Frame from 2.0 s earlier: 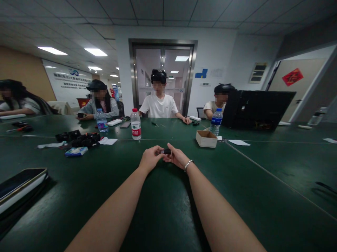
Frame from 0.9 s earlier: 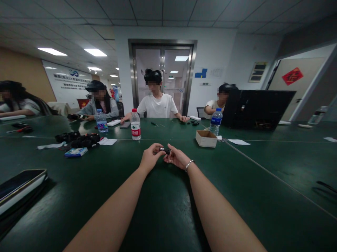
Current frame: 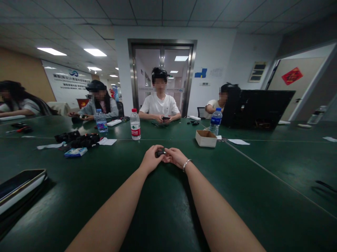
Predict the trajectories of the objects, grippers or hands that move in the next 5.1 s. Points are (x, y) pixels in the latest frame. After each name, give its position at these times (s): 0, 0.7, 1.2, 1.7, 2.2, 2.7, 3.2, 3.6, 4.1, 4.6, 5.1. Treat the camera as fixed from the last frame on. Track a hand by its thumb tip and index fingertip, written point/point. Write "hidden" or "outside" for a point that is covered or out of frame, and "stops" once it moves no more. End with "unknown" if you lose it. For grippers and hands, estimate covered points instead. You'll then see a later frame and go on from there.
left hand: (163, 155)/(164, 148) (163, 155)/(162, 147) (163, 150)/(161, 148) (164, 153)/(162, 147) (163, 151)/(161, 146) (164, 153)/(163, 148) (165, 153)/(163, 148) (164, 152)/(161, 146) (165, 156)/(163, 148) (162, 149)/(163, 152) (161, 148)/(162, 153)

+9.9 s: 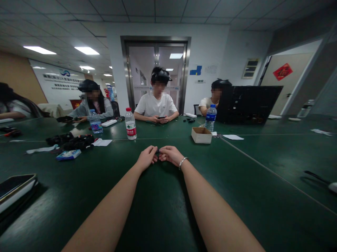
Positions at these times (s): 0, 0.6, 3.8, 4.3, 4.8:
small black gadget with metal tip: (157, 152) (158, 154) hidden hidden (199, 173)

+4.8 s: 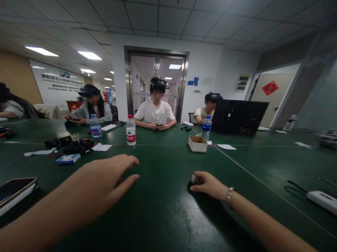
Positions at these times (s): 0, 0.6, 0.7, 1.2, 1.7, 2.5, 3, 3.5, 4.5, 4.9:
small black gadget with metal tip: (195, 180) (159, 157) stops
left hand: (140, 175)/(142, 167) (157, 157)/(160, 152) (156, 158)/(159, 153) (155, 156)/(154, 154) (155, 156)/(153, 155) (154, 154)/(153, 157) (154, 153)/(152, 159) (154, 153)/(152, 159) (156, 156)/(154, 157) (155, 154)/(153, 160)
right hand: (191, 188)/(193, 183) (155, 161)/(158, 159) (155, 162)/(158, 159) (157, 160)/(156, 154) (159, 157)/(159, 153) stops

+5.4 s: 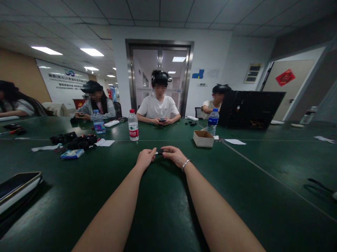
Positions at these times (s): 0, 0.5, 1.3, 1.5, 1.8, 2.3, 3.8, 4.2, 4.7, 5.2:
left hand: (157, 148)/(155, 158) (160, 153)/(156, 147) (160, 154)/(156, 147) (155, 148)/(157, 156) (159, 153)/(156, 150) (159, 156)/(158, 150) (158, 150)/(157, 158) stops

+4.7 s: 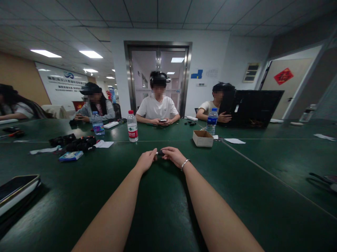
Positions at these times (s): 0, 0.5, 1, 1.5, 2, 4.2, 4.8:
small black gadget with metal tip: (160, 153) (161, 153) (160, 153) (159, 154) (157, 155) hidden (128, 170)
right hand: (162, 152)/(161, 150) (163, 151)/(162, 150) (163, 152)/(162, 150) (161, 155)/(161, 151) (155, 158)/(155, 154) unknown

